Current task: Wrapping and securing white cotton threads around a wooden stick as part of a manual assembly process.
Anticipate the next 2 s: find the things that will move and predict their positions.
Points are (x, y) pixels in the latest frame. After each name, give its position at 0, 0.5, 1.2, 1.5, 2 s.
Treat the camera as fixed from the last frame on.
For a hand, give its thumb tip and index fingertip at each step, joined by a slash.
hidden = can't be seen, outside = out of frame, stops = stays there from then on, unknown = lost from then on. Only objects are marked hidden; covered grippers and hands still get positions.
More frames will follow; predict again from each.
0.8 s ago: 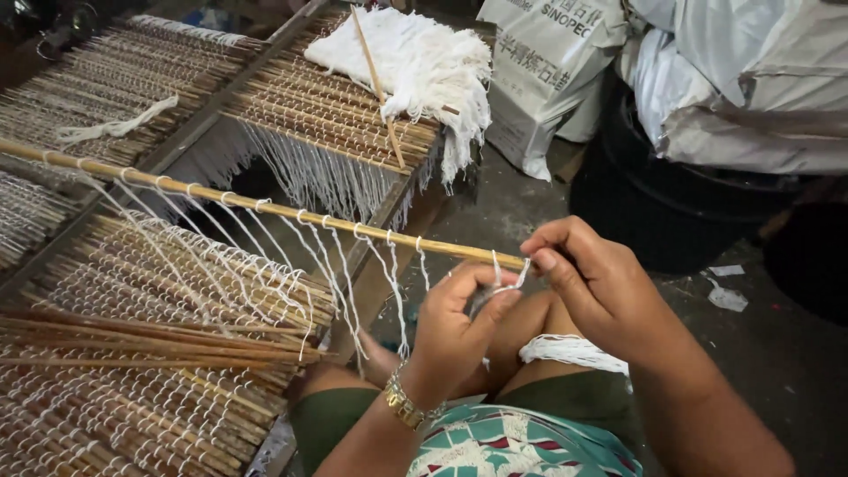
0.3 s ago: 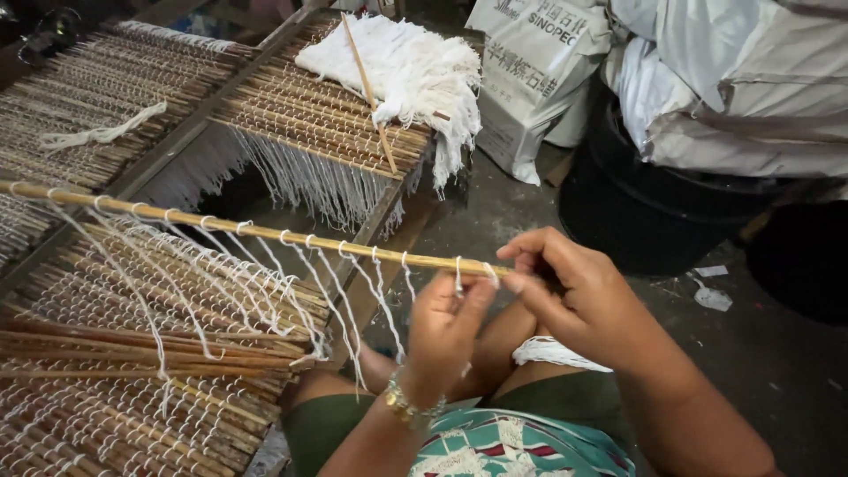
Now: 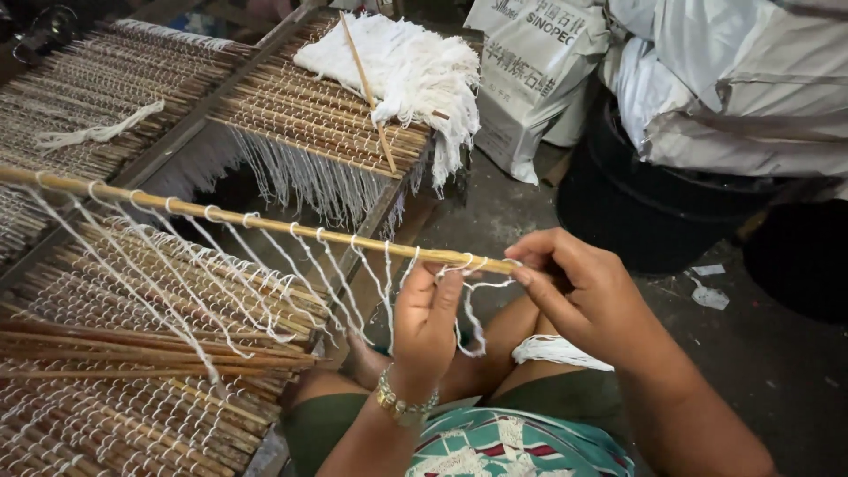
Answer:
wooden stick with hanging white threads: (258, 223) (247, 223) (171, 22) (190, 29) (270, 142)
single white cotton thread: (470, 305) (486, 338) (381, 136) (327, 134) hidden
left hand: (462, 278)/(474, 267) (425, 271)/(452, 285) (407, 364)/(414, 376) (398, 359)/(403, 364) (409, 351)/(415, 357)
right hand: (520, 275)/(509, 258) (522, 272)/(486, 249) (361, 42)/(359, 25) (330, 31)/(327, 32) (378, 176)/(378, 167)

